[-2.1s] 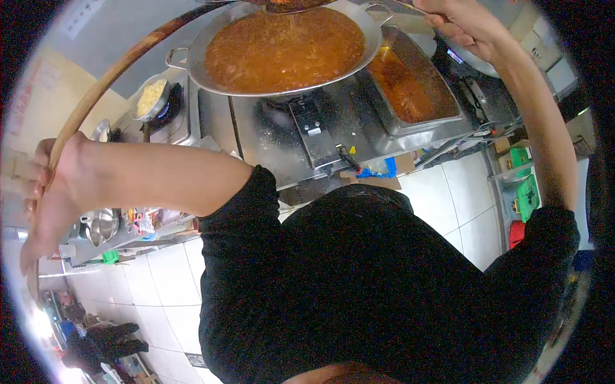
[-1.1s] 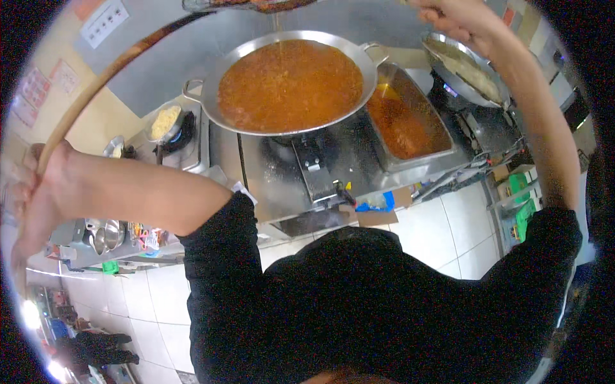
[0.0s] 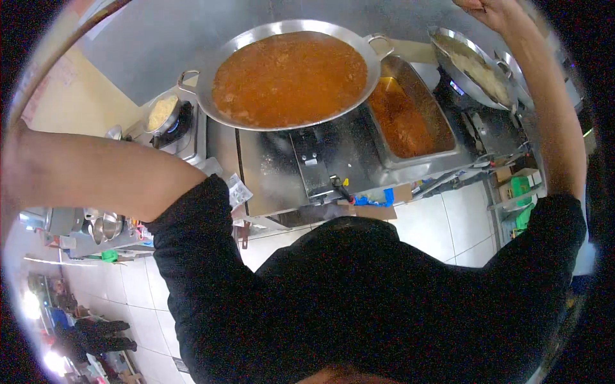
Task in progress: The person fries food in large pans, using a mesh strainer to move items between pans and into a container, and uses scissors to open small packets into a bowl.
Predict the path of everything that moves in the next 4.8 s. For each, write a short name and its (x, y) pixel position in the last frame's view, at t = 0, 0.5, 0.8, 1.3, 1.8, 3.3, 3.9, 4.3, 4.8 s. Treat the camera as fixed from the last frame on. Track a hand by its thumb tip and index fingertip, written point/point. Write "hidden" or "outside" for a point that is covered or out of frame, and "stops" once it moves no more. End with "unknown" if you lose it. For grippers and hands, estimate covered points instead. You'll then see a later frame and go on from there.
large dark wire strainer with thick wooden handle: (111, 8) (201, 65) (206, 89) outside (172, 75) (224, 94) (206, 38) (350, 69) (434, 196)
fine mesh skimmer with metal handle: (358, 47) (360, 34) (357, 54) outside (353, 32) (357, 74) (401, 65) (506, 137) (478, 185)
pile of orange fried chicken: (275, 37) (266, 28) (267, 50) outside (241, 23) (280, 58) (369, 95) (428, 134) (475, 175)
right hand: outside (413, 45)/(405, 46) (417, 65)/(410, 70) outside (432, 45)/(425, 48) (405, 90)/(396, 87) (429, 83)/(419, 76) (527, 168)/(518, 157) (499, 207)/(492, 204)

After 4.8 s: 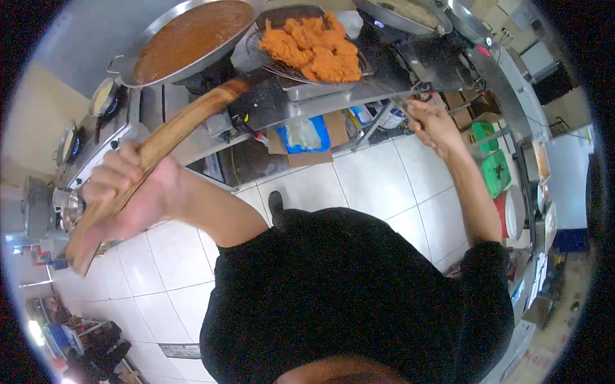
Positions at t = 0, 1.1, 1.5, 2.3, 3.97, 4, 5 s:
large dark wire strainer with thick wooden handle: (256, 77) (287, 76) (285, 57) (286, 51) (286, 56) stops
fine mesh skimmer with metal handle: (373, 84) (343, 75) (342, 69) (370, 50) (171, 41) (170, 42) (187, 22)
pile of orange fried chicken: (310, 48) (298, 44) (297, 27) (295, 23) stops
small fried chicken piece: hidden hidden hidden (330, 52) (128, 55) (127, 57) (140, 28)
left hand: (90, 255)/(111, 197) (278, 122)/(274, 132) (289, 97)/(284, 107) (277, 85)/(279, 97) (166, 181)/(177, 170) (166, 182)/(178, 171) (196, 193)/(210, 196)
right hand: (409, 106)/(402, 106) (367, 93)/(364, 92) (379, 88)/(374, 91) (448, 82)/(432, 68) (178, 46)/(180, 49) (178, 46)/(180, 49) (212, 20)/(218, 19)

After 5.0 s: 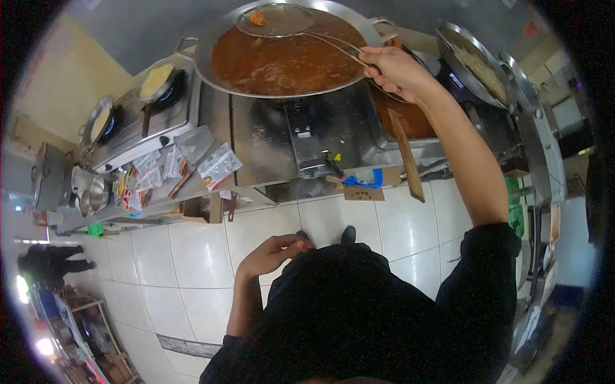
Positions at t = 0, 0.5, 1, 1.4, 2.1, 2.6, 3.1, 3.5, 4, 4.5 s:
fine mesh skimmer with metal handle: (306, 32) (458, 61) (448, 94) (448, 97) (439, 131) stops
small fried chicken piece: (257, 17) (423, 39) (423, 76) hidden hidden hidden hidden hidden hidden hidden
round dial thermometer: (512, 108) (512, 108) (512, 108) (512, 108) (512, 108) (512, 108) (512, 108) (512, 108) (515, 108) (525, 108)
left hand: (302, 243)/(310, 245) (366, 204)/(374, 210) (421, 178)/(425, 202) (420, 169)/(428, 195) (417, 230)/(417, 229) (442, 215)/(439, 216) (516, 173)/(503, 168) (525, 178)/(516, 172) (516, 175)/(509, 166) (517, 179)/(510, 171)
right hand: (364, 56)/(359, 52) (501, 106)/(498, 98) (480, 135)/(480, 124) (484, 161)/(482, 146) (482, 185)/(477, 167) (483, 165)/(475, 166) (469, 154)/(464, 154) (500, 138)/(498, 139) (514, 114)/(516, 103) (548, 78)/(547, 74)

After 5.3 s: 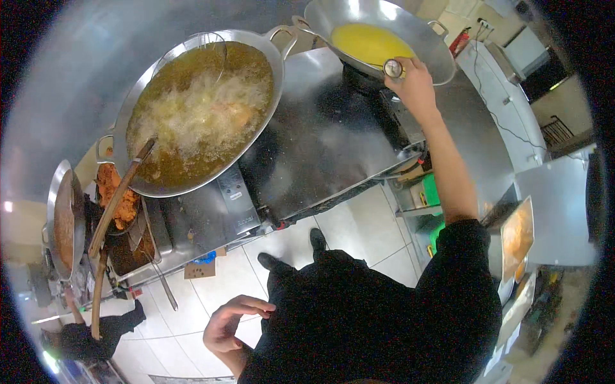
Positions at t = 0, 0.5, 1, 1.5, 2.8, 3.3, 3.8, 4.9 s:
fine mesh skimmer with metal handle: (150, 257) (150, 257) (146, 247) (148, 257) (246, 91) (221, 128) (218, 108) (205, 86)
silver wire spider with bamboo handle: (147, 148) (147, 148) (147, 148) (108, 129) (85, 124) (80, 132) (75, 140) (93, 168)
yellow fried nuggets: hidden hidden hidden hidden (117, 105) (117, 102) (117, 99) (124, 149)
scoop of golden fried chicken: hidden hidden hidden hidden hidden (176, 126) (175, 99) (154, 97)
left hand: (239, 346)/(255, 309) (168, 366)/(168, 335) (114, 245)/(97, 229) (17, 182)/(28, 177) unknown
right hand: (389, 74)/(398, 58) (295, 185)/(306, 171) (166, 279)/(159, 262) (209, 306)/(202, 289) (296, 117)/(307, 116) (239, 144)/(246, 153) (255, 138)/(257, 148) (245, 100)/(248, 92)

